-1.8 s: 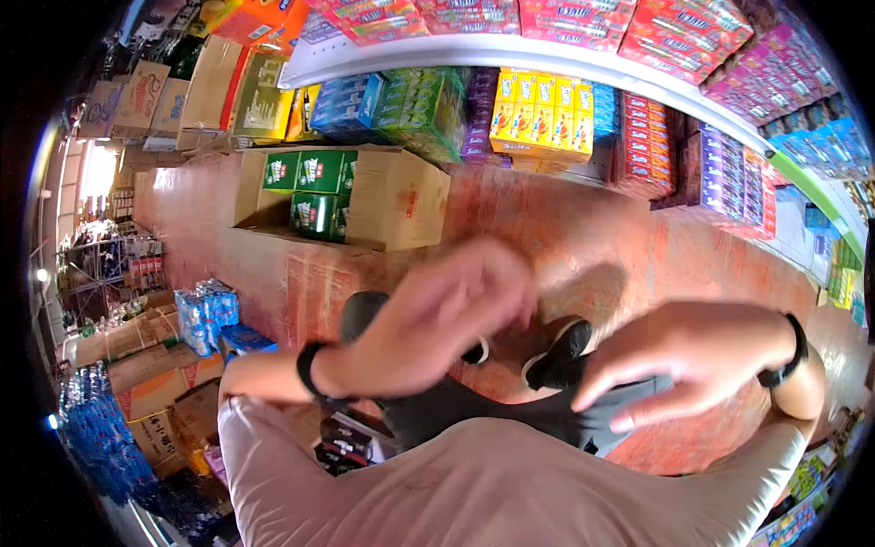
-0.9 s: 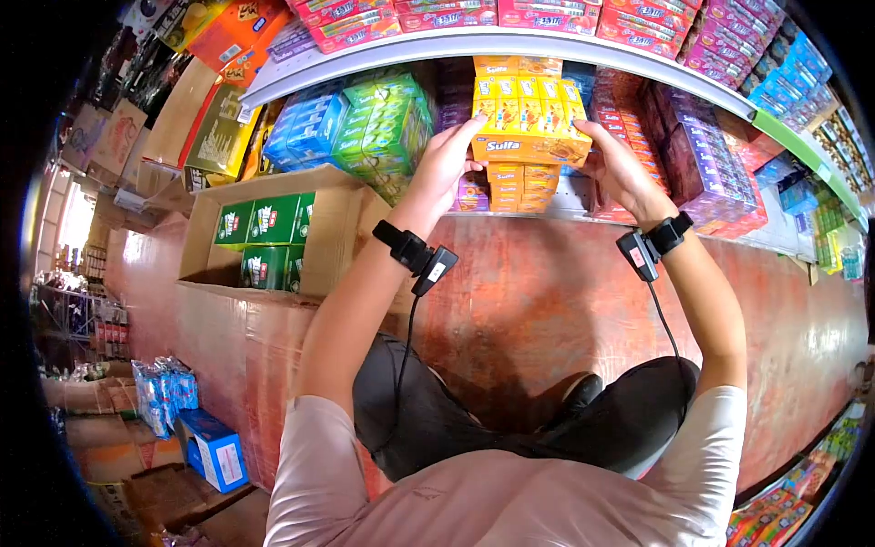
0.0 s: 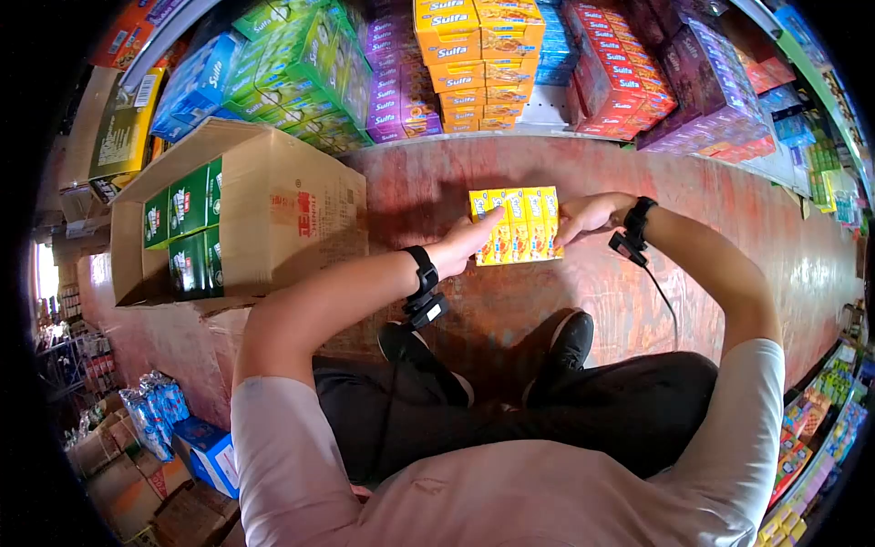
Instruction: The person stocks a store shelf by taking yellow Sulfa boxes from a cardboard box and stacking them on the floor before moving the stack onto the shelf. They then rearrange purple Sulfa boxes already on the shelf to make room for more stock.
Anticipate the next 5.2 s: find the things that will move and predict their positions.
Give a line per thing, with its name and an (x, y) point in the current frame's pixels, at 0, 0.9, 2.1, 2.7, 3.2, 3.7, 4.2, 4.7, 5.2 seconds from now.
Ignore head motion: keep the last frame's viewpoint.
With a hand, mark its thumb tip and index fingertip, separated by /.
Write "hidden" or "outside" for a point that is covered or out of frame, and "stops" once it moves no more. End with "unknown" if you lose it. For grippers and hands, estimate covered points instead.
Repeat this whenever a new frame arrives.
yellow Sulfa box pack: (479, 25) (479, 25) (484, 34) (518, 116) (495, 223) (504, 219) (501, 221) (530, 237) (530, 237)
left hand: (502, 208)/(510, 217) (444, 123)/(457, 125) (439, 39)/(456, 26) (436, 100)/(466, 94) (472, 228)/(472, 244) (490, 239)/(491, 234) (492, 225)/(488, 224) outside outside
right hand: (557, 248)/(537, 241) (550, 116)/(548, 129) (546, 40)/(529, 14) (602, 158)/(580, 101) (528, 198)/(515, 189) (521, 223)/(506, 224) (511, 221)/(504, 214) outside outside

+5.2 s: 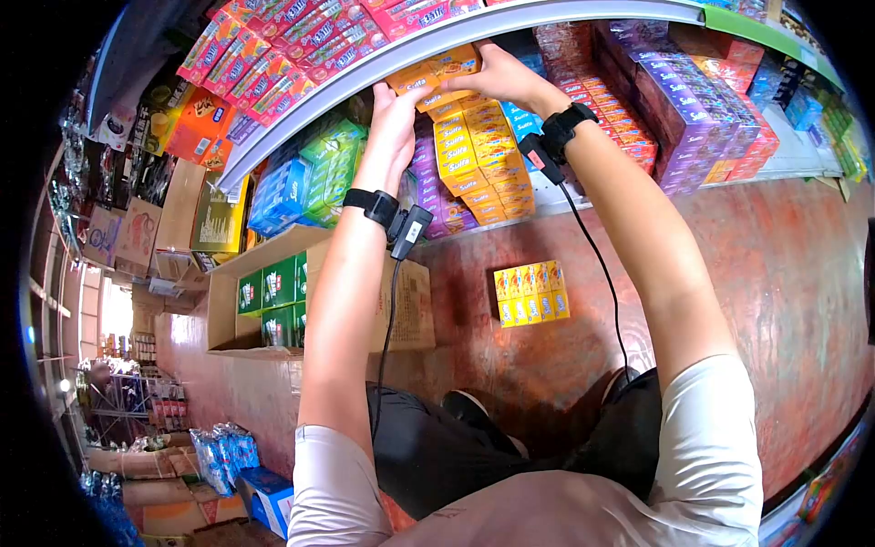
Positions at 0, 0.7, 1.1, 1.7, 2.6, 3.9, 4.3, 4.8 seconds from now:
yellow Sulfa box pack: (433, 74) (452, 96) (505, 227) (525, 292) (522, 290) hidden hidden hidden
yellow Sulfa box pack: (474, 141) (474, 141) (474, 141) (474, 141) (474, 141) (520, 282) (524, 288) (526, 289)
left hand: (431, 84)/(406, 59) (495, 165)/(442, 119) (441, 200)/(478, 198) (495, 281)/(517, 283) (438, 167)/(458, 155) (485, 284)/(496, 312) (485, 277)/(516, 279) (482, 276)/(517, 283)
right hand: (443, 86)/(452, 47) (494, 62)/(486, 62) (542, 187)/(526, 184) (536, 251)/(544, 259) (514, 125)/(512, 132) (537, 251)/(538, 236) (554, 257)/(561, 265) (571, 255)/(542, 273)

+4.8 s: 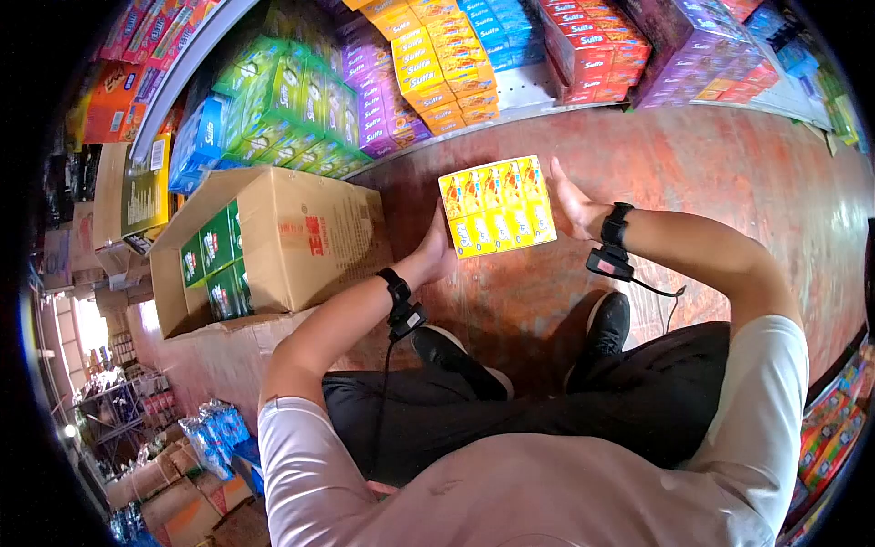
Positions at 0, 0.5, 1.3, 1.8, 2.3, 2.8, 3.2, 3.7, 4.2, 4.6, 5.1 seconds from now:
yellow Sulfa box pack: (496, 206) (499, 201) (502, 187) (502, 187) hidden hidden hidden hidden hidden hidden hidden
yellow Sulfa box pack: (442, 57) (442, 57) (442, 57) (455, 69) (504, 192) stops
yellow Sulfa box pack: (457, 108) (457, 108) (457, 108) (457, 108) (457, 108) (457, 108) (457, 108) (440, 69) (435, 81) (438, 81) (507, 146)
left hand: (442, 195)/(484, 200) (455, 189)/(495, 193) (408, 97)/(421, 91) (415, 111)/(429, 106) (436, 148)/(484, 153) (437, 146)/(494, 145) (439, 145)/(485, 146) (420, 106)/(436, 105) (412, 114)/(416, 115) (352, 99)/(395, 94) (456, 178)/(449, 150)
right hand: (547, 166)/(513, 187) (527, 166)/(492, 184) (476, 56)/(473, 73) (495, 59)/(490, 71) (513, 140)/(509, 124) (549, 129)/(505, 155) (537, 101)/(507, 127) (469, 70)/(473, 86) (466, 88)/(475, 98) (493, 52)/(489, 71) (528, 64)/(511, 93)

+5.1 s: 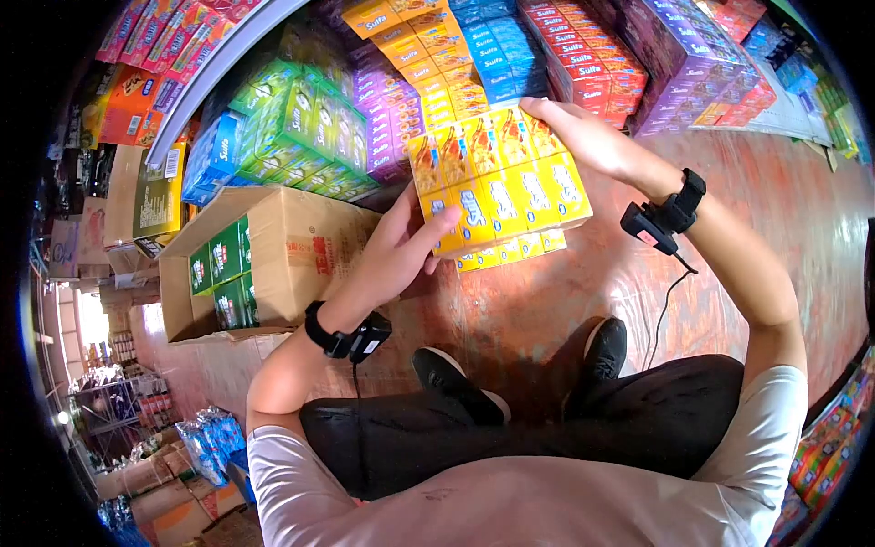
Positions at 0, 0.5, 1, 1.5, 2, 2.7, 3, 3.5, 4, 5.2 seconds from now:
yellow Sulfa box pack: (499, 181) (496, 212) (499, 216) (499, 216) (499, 216) (499, 216) (499, 216) (499, 216) hidden hidden
yellow Sulfa box pack: (454, 105) (454, 105) (454, 105) (454, 105) (439, 110) (433, 118) (414, 96) (453, 205) (481, 215) (492, 217)
left hand: (453, 208)/(448, 180) (422, 180)/(473, 178) (410, 168)/(465, 165) (419, 152)/(462, 165) (444, 176)/(466, 173) (445, 180)/(462, 177) (443, 180)/(464, 177) (365, 161)/(422, 129) (411, 164)/(470, 155) (473, 203)/(507, 214)
right hand: (523, 100)/(509, 126) (544, 147)/(499, 170) (547, 116)/(515, 131) (485, 115)/(484, 136) (479, 114)/(485, 130) (482, 102)/(482, 130) (493, 62)/(488, 93) (531, 113)/(535, 147) (551, 121)/(494, 151) (531, 178)/(496, 195)

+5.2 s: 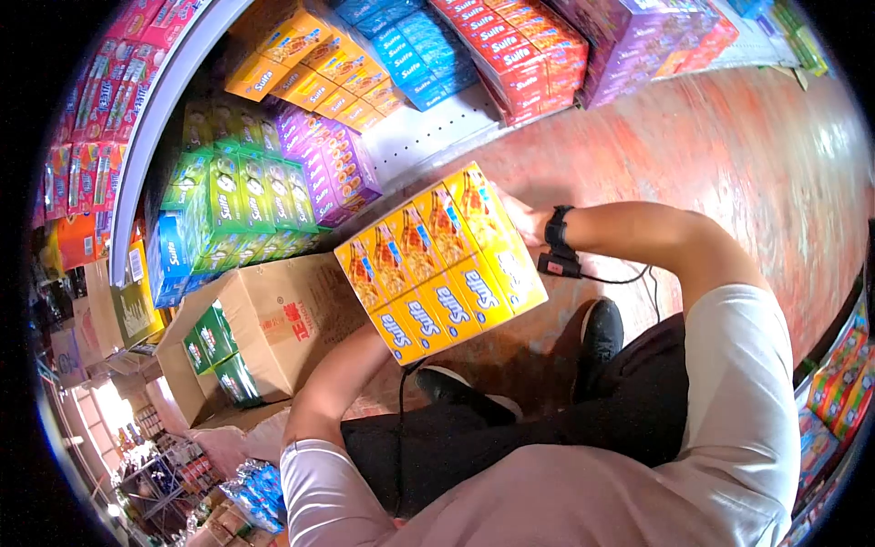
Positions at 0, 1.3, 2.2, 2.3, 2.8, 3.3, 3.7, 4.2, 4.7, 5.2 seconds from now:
yellow Sulfa box pack: hidden (575, 177) (556, 184) stops
yellow Sulfa box pack: (440, 263) (670, 153) (649, 167) stops
left hand: (423, 239)/(463, 237) (553, 135)/(609, 153) (493, 187)/(511, 203) (504, 187)/(520, 203) (504, 197)/(513, 216) (396, 255)/(421, 258) (449, 234)/(468, 247) (478, 251)/(490, 261) (515, 279)/(524, 274) (582, 534)/(605, 508)
right hand: (483, 183)/(451, 210) (677, 147)/(659, 155) (724, 452)/(725, 400) outside/(625, 535) (270, 307)/(288, 282) (410, 245)/(416, 238) (332, 402)/(347, 331) unknown

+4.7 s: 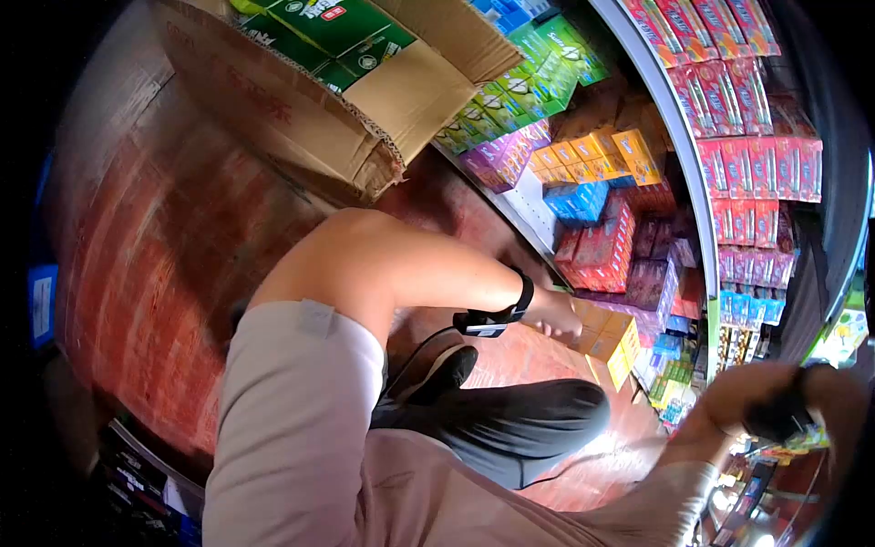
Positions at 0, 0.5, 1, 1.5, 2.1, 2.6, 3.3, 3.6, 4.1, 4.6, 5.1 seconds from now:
left hand: (575, 335)/(563, 334) (574, 471)/(553, 473) (517, 477)/(503, 462) (550, 479)/(542, 476) (605, 393)/(583, 402) (603, 363)/(586, 377) (604, 366)/(586, 380) (603, 363)/(586, 376) (602, 362)/(585, 376) (595, 353)/(579, 367) (590, 346)/(573, 362)
right hand: (773, 334)/(737, 282) (619, 145)/(583, 135) (624, 382)/(611, 374) (479, 495)/(472, 496) (514, 513)/(506, 516) (529, 507)/(514, 511) (545, 469)/(519, 479) (520, 466)/(504, 454) (464, 506)/(461, 503) (477, 512)/(472, 509) (488, 502)/(477, 497)

